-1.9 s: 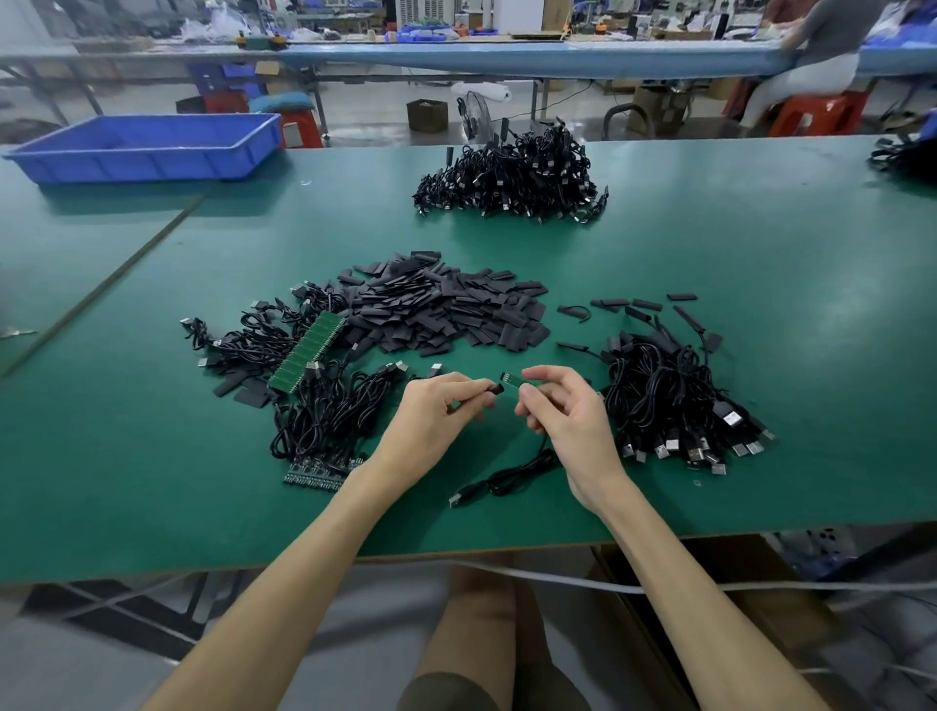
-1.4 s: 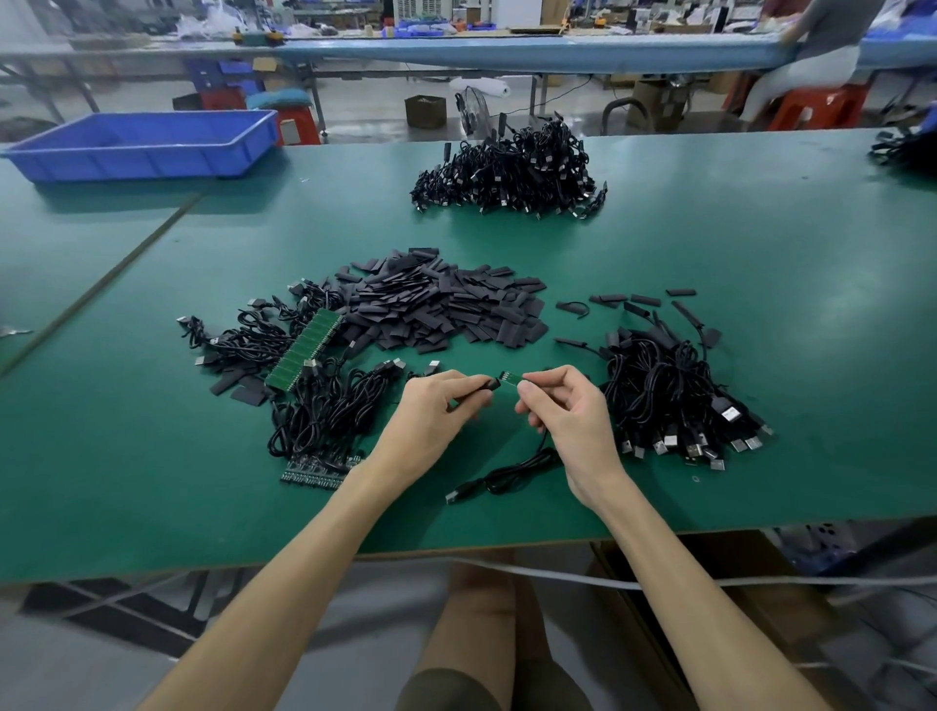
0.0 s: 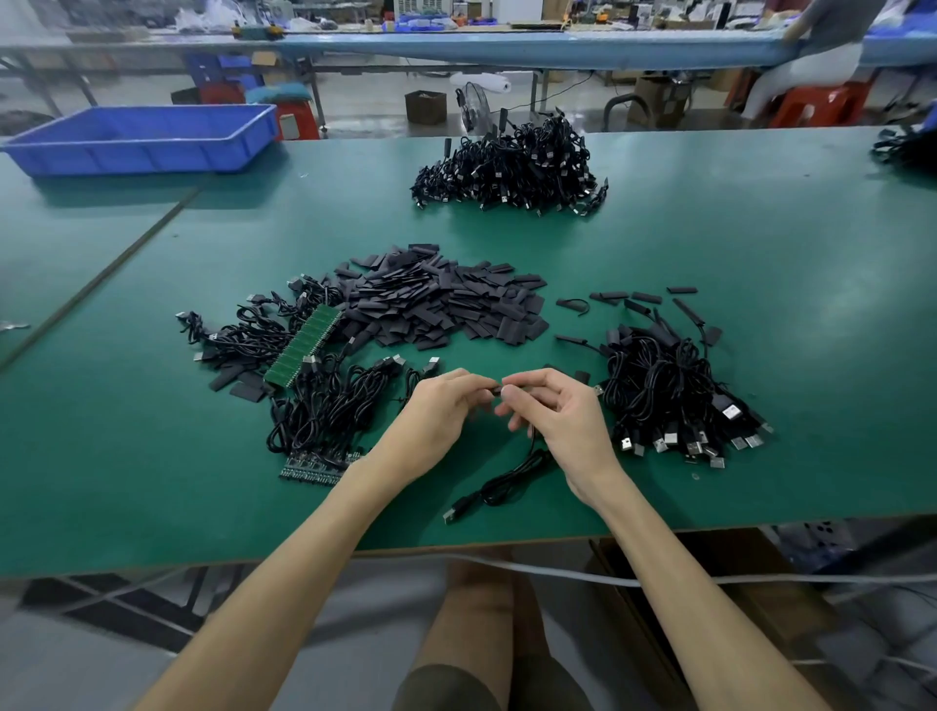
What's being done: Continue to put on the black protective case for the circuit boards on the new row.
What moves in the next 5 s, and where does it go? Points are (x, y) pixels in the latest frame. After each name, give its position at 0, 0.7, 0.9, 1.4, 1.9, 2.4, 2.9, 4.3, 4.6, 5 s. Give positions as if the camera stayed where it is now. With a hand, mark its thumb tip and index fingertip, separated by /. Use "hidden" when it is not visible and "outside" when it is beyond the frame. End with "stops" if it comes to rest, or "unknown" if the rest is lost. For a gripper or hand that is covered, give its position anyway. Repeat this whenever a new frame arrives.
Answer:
black USB cable with small circuit board: (509, 481) (510, 479) (510, 480) (511, 480) (513, 484) (512, 486) (520, 489) (532, 486) (545, 481) (553, 484)
left hand: (474, 390)/(494, 384) (490, 379)/(493, 405) (490, 385)/(494, 406) (482, 383)/(487, 396) (484, 393)/(490, 400) (483, 397)/(488, 407) (480, 399)/(490, 402) (484, 395)/(498, 399) (471, 388)/(495, 390) (469, 387)/(492, 392)
right hand: (508, 389)/(506, 388) (504, 401)/(505, 392) (501, 402)/(503, 394) (503, 398)/(497, 392) (499, 406)/(504, 402) (498, 410)/(504, 408) (500, 410)/(507, 407) (502, 405)/(507, 404) (511, 399)/(517, 396) (508, 405)/(516, 403)

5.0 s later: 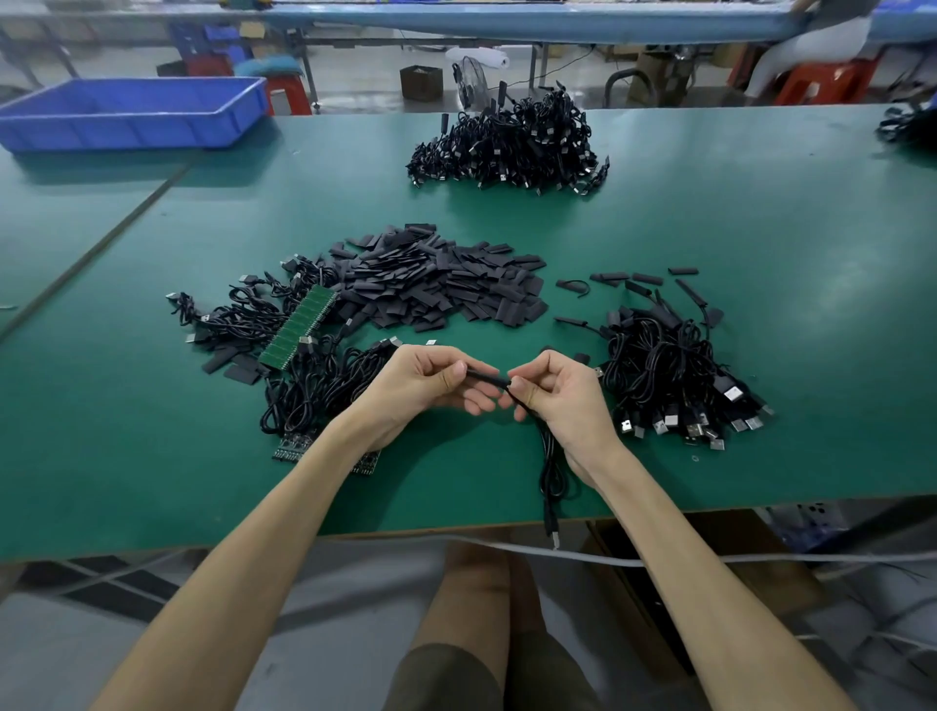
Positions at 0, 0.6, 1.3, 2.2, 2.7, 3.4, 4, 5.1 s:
black USB cable with small circuit board: (553, 466) (536, 455) (584, 324) (655, 356) hidden hidden hidden hidden
black protective sleeve: (488, 378) (491, 352) (563, 238) hidden hidden hidden hidden hidden
circuit board strip with attached black cables: (316, 400) (316, 400) (316, 400) (316, 400) (340, 432) (371, 384) (373, 383) (314, 396)
black USB cable with small circuit board: hidden hidden hidden (409, 387) (409, 387) (440, 363) (447, 364) (526, 441)
left hand: (469, 368)/(492, 373) (479, 331)/(482, 341) (594, 315)/(586, 321) (668, 333)/(641, 354) (389, 443)/(376, 406) (460, 391)/(447, 408) (471, 391)/(456, 409) (418, 453)/(379, 417)
right hand: (509, 387)/(516, 385) (505, 362)/(493, 381) (493, 377)/(488, 387) (496, 397)/(491, 396) (495, 383)/(488, 387) (481, 401)/(476, 389) (477, 408)/(491, 404) (544, 346)/(533, 356)

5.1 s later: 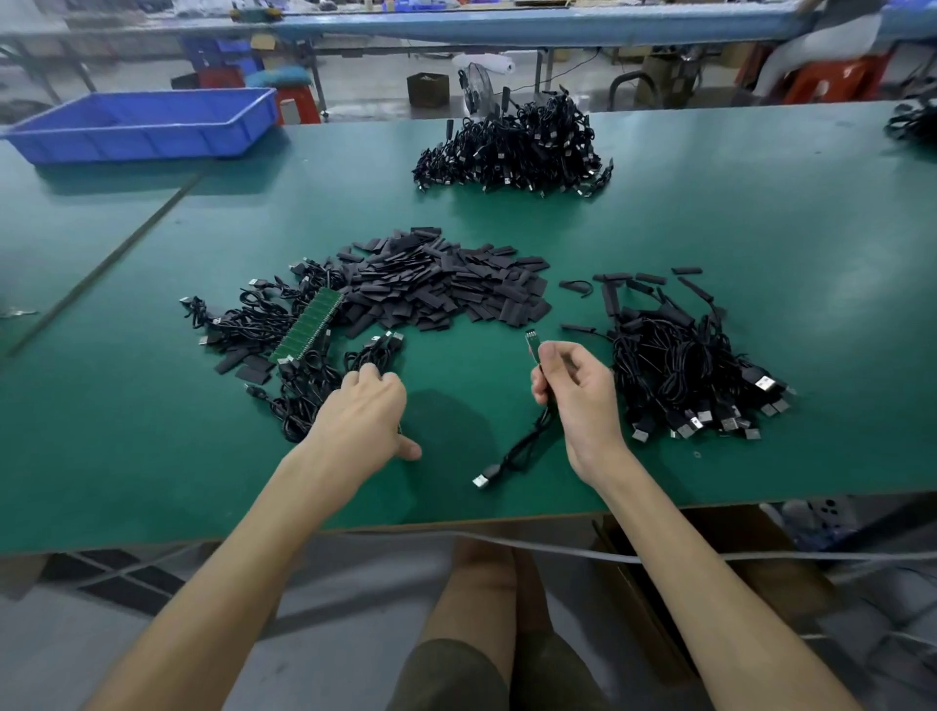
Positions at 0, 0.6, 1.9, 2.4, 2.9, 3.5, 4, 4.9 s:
black USB cable with small circuit board: (527, 440) (517, 454) (527, 449) (529, 449) (529, 453) (530, 454) (531, 456) (535, 466)
black protective sleeve: (556, 356) (556, 356) (480, 347) (485, 349) (482, 364) (482, 378) (473, 373) (474, 378)
left hand: (421, 451)/(383, 416) (502, 360)/(532, 335) (479, 360)/(485, 339) (478, 351)/(483, 343) (483, 378)/(489, 359) (477, 384)/(493, 379) (474, 391)/(477, 371) (478, 393)/(479, 368)
right hand: (543, 346)/(533, 356) (510, 373)/(499, 360) (524, 363)/(524, 366) (524, 363)/(525, 368) (512, 371)/(515, 375) (511, 373)/(513, 377) (514, 372)/(515, 377) (507, 381)/(512, 387)

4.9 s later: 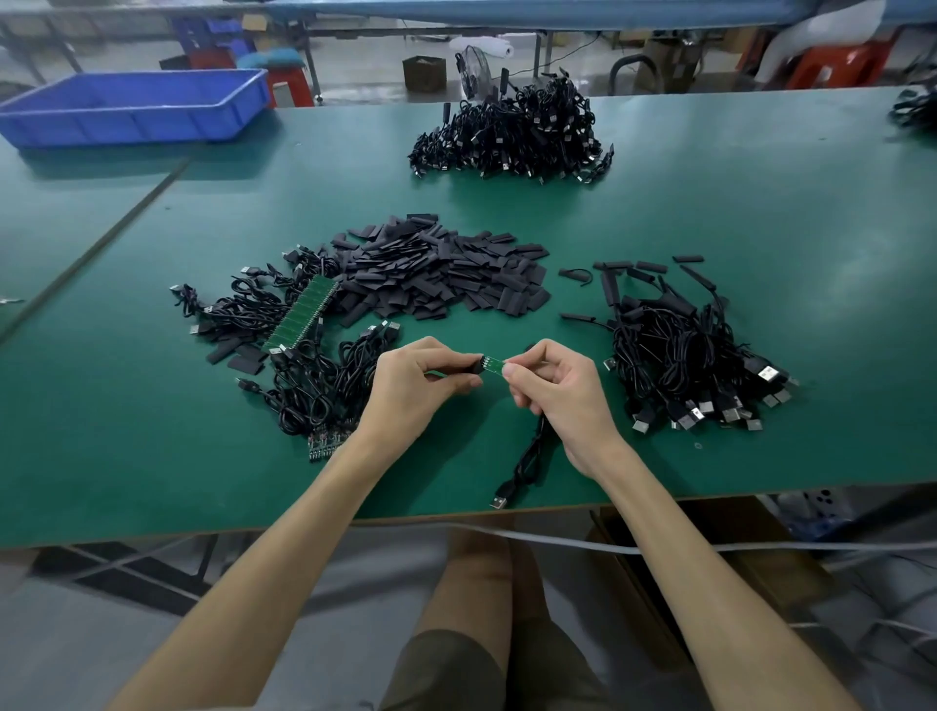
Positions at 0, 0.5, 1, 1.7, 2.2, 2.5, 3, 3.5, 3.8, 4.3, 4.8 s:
left hand: (477, 383)/(478, 357) (470, 379)/(481, 354) (477, 380)/(486, 360) (478, 380)/(489, 376) (470, 356)/(476, 387) (477, 355)/(484, 391) (469, 348)/(485, 393) (478, 361)/(480, 400) stops
right hand: (507, 370)/(512, 376) (502, 373)/(507, 380) (501, 363)/(501, 377) (495, 364)/(512, 380) (493, 373)/(493, 369) (494, 374)/(494, 365) (491, 382)/(497, 373) (488, 385)/(495, 378) stops

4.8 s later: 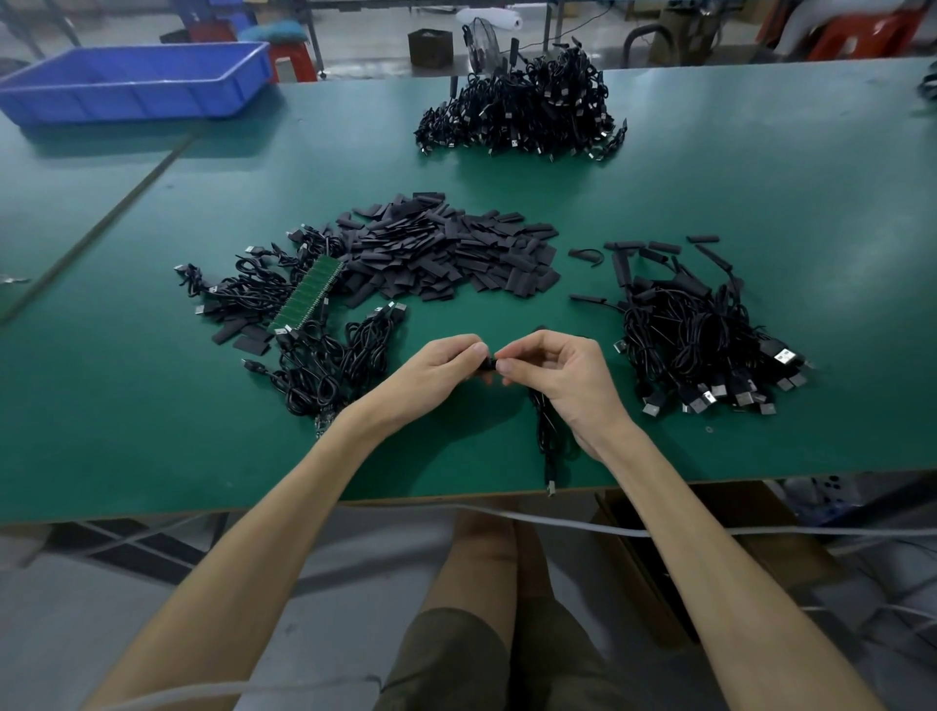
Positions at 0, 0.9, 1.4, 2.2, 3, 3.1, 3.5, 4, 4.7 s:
circuit board strip with attached black cables: (332, 372) (332, 372) (332, 372) (332, 372) (332, 372) (332, 372) (332, 372) (349, 385) (376, 357)
black USB cable with small circuit board: (549, 431) (548, 432) (545, 425) (569, 414) (678, 319) (671, 329) (663, 330) hidden hidden
black protective sleeve: (486, 364) (488, 366) (495, 347) (518, 307) (629, 228) (626, 242) hidden hidden hidden
left hand: (484, 343)/(483, 380) (487, 348)/(481, 381) (483, 334)/(484, 360) (552, 368)/(535, 395) (674, 293)/(650, 318) (671, 303)/(644, 328) (606, 276)/(616, 261) (400, 432)/(390, 377) (478, 351)/(470, 357)
right hand: (494, 369)/(499, 358) (493, 372)/(498, 360) (504, 355)/(508, 348) (535, 329)/(530, 333) (555, 329)/(534, 348) (552, 338)/(537, 343) (545, 317)/(524, 348) (547, 316)/(515, 348) (486, 376)/(492, 370)

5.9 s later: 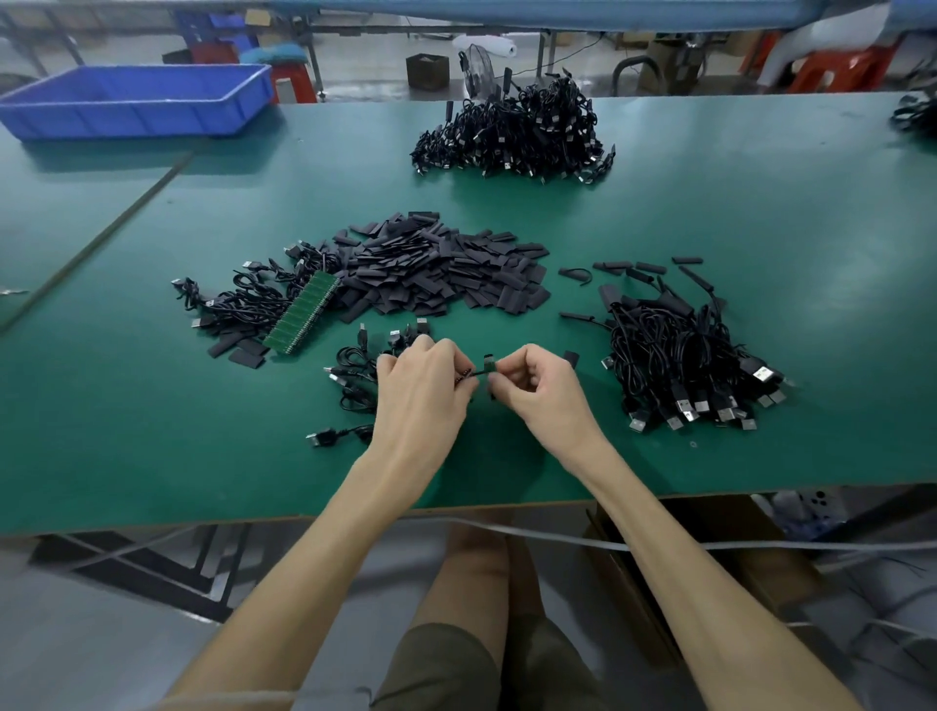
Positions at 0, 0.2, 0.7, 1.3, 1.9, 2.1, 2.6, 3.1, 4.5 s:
circuit board strip with attached black cables: (375, 378) (381, 366) (422, 365) (425, 365) (425, 367) (421, 366) (419, 369) (418, 370) (405, 375)
black USB cable with small circuit board: (468, 375) (474, 368) (484, 358) (488, 364) (479, 384) (467, 383) (465, 371) stops
left hand: (469, 370)/(463, 368) (458, 393)/(452, 394) (426, 432)/(419, 435) (412, 427)/(409, 419) (456, 381)/(422, 431) (424, 371)/(446, 406) (410, 371)/(439, 404) (418, 375)/(438, 403) (361, 366)/(367, 369)
right hand: (490, 378)/(496, 377) (501, 364)/(507, 361) (539, 346)/(535, 343) (558, 342)/(550, 337) (521, 349)/(519, 352) (508, 355)/(508, 358) (515, 356)/(515, 355) (520, 356)/(520, 354) (525, 355)/(525, 353)

